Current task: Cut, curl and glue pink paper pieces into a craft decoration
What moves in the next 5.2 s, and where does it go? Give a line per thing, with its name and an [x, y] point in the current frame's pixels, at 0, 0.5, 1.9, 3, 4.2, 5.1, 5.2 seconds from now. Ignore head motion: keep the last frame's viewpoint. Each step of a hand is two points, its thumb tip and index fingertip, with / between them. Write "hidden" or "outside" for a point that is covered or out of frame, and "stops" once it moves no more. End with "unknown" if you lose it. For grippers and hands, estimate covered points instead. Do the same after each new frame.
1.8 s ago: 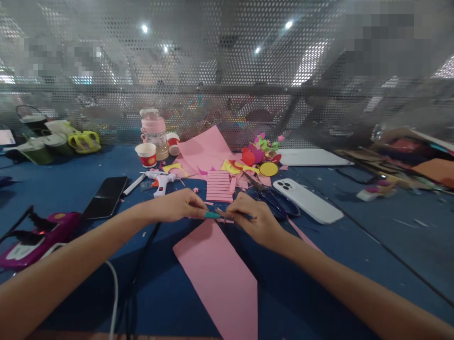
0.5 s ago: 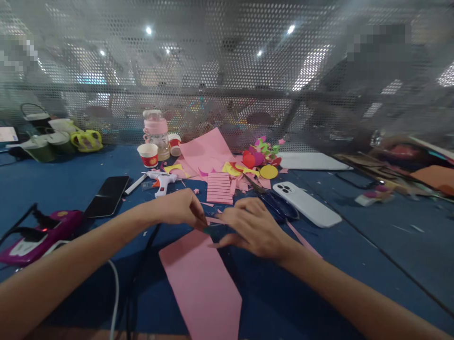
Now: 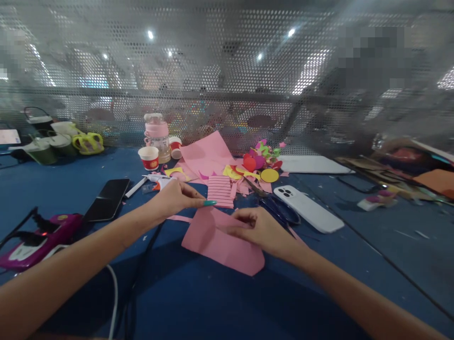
pink paper sheet: [223, 243] [227, 244] [231, 244] [229, 247] [232, 260] [236, 256] [236, 260]
left hand: [210, 204]/[207, 204] [212, 214]/[206, 212] [212, 205]/[212, 206] [213, 218]/[211, 210] [218, 230]/[216, 228] [209, 231]/[222, 225] [212, 234]/[222, 224]
right hand: [223, 228]/[229, 228] [224, 227]/[240, 234] [228, 221]/[248, 230] [225, 225]/[247, 236] [227, 212]/[239, 227] [232, 211]/[237, 225] [232, 211]/[237, 224]

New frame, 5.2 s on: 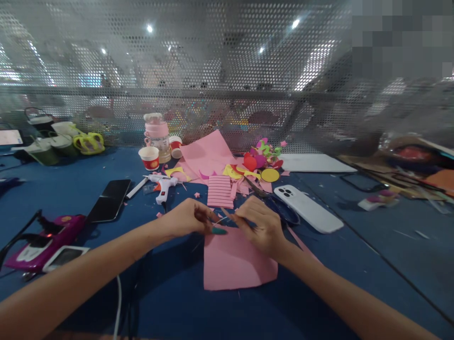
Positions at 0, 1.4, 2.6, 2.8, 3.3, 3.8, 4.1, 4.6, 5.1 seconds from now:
pink paper sheet: [236, 261] [239, 272] [242, 272] [242, 273] [243, 274] [254, 286] [247, 278] [240, 273] [239, 274]
left hand: [212, 235]/[222, 225] [225, 244]/[219, 233] [225, 246]/[221, 233] [224, 247]/[221, 233] [227, 250]/[219, 235] [233, 257]/[223, 247] [231, 251]/[222, 241] [228, 251]/[220, 241] [228, 240]/[226, 236]
right hand: [232, 213]/[236, 226] [223, 213]/[228, 202] [222, 218]/[230, 230] [223, 219]/[235, 233] [227, 218]/[242, 230] [226, 225]/[240, 231] [226, 222]/[239, 230] [226, 224]/[234, 236] [233, 221]/[239, 233]

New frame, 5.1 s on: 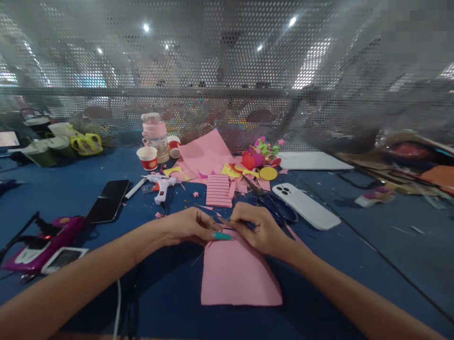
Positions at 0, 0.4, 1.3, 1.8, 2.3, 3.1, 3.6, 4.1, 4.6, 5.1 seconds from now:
pink paper sheet: [238, 272] [240, 279] [252, 290] [244, 281] [240, 278] [241, 281] [239, 279] [242, 280] [237, 268] [240, 267]
left hand: [226, 238]/[224, 235] [226, 244]/[221, 236] [228, 258]/[220, 247] [226, 258]/[218, 245] [229, 250]/[227, 247] [228, 252]/[229, 246] [227, 254]/[228, 248] [228, 255]/[227, 248] [230, 250]/[222, 245] [235, 249]/[231, 246]
right hand: [231, 220]/[237, 232] [229, 220]/[236, 230] [224, 223]/[232, 222] [223, 225]/[244, 238] [228, 226]/[244, 238] [229, 228]/[247, 239] [231, 226]/[252, 238] [230, 227]/[245, 236] [232, 211]/[235, 212] [221, 217]/[229, 224]

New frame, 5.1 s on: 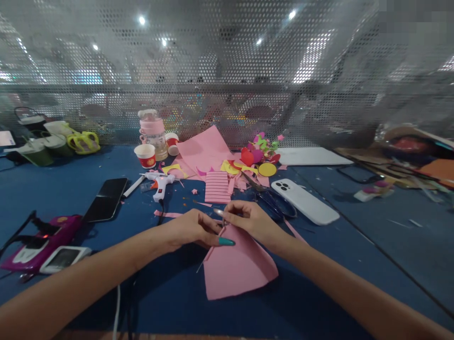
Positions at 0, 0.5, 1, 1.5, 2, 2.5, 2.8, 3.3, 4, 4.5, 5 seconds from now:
pink paper sheet: [238, 263] [239, 268] [237, 266] [236, 250] [216, 224] [213, 223] [215, 225] [214, 225] [216, 227] [215, 222] [219, 233]
left hand: [233, 245]/[229, 243] [231, 251]/[223, 246] [228, 250]/[222, 241] [226, 237]/[210, 240] [203, 205]/[206, 212] [201, 208]/[198, 210] [202, 211]/[199, 211] [210, 217]/[204, 213] [213, 220]/[208, 217] [211, 211]/[207, 212] [209, 221]/[203, 223]
right hand: [219, 214]/[227, 220] [215, 228]/[229, 231] [217, 230]/[228, 237] [224, 215]/[229, 225] [207, 196]/[213, 206] [204, 196]/[209, 206] [206, 198]/[210, 206] [208, 199]/[216, 205] [208, 201]/[213, 202] [209, 197]/[217, 201] [219, 204]/[219, 200]

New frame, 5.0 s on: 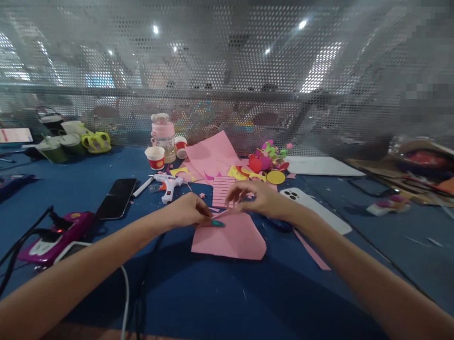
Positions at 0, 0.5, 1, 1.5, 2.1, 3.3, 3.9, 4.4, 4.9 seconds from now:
left hand: [219, 224]/[212, 226] [220, 233]/[214, 232] [223, 234]/[212, 231] [222, 237]/[213, 231] [223, 233]/[217, 231] [223, 236]/[214, 231] [226, 242]/[217, 232] [224, 238]/[222, 233] [224, 239]/[219, 230]
right hand: [230, 208]/[229, 204] [220, 215]/[222, 223] [216, 220]/[219, 218] [218, 223]/[221, 219] [218, 215]/[224, 218] [220, 215]/[226, 217] [218, 220]/[225, 221] stops

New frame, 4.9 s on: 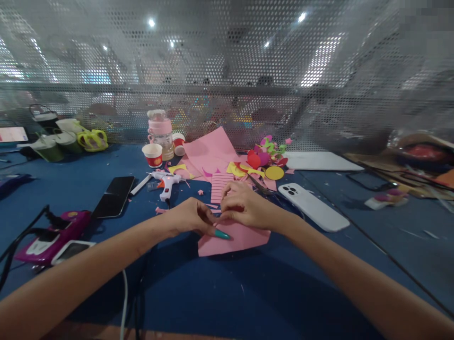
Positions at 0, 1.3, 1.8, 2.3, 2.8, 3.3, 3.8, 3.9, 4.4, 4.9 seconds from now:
pink paper sheet: [233, 237] [247, 201] [246, 181] [223, 177] [224, 195] [225, 201] stops
white hot glue gun: [167, 181] hidden hidden [285, 129] [268, 176] [254, 184] [252, 185] stops
left hand: [222, 236]/[217, 227] [223, 222]/[219, 213] [220, 209]/[205, 202] [210, 199]/[206, 191] [218, 204]/[209, 194] [221, 208]/[207, 198] [220, 208]/[206, 198] [219, 208]/[205, 198] stops

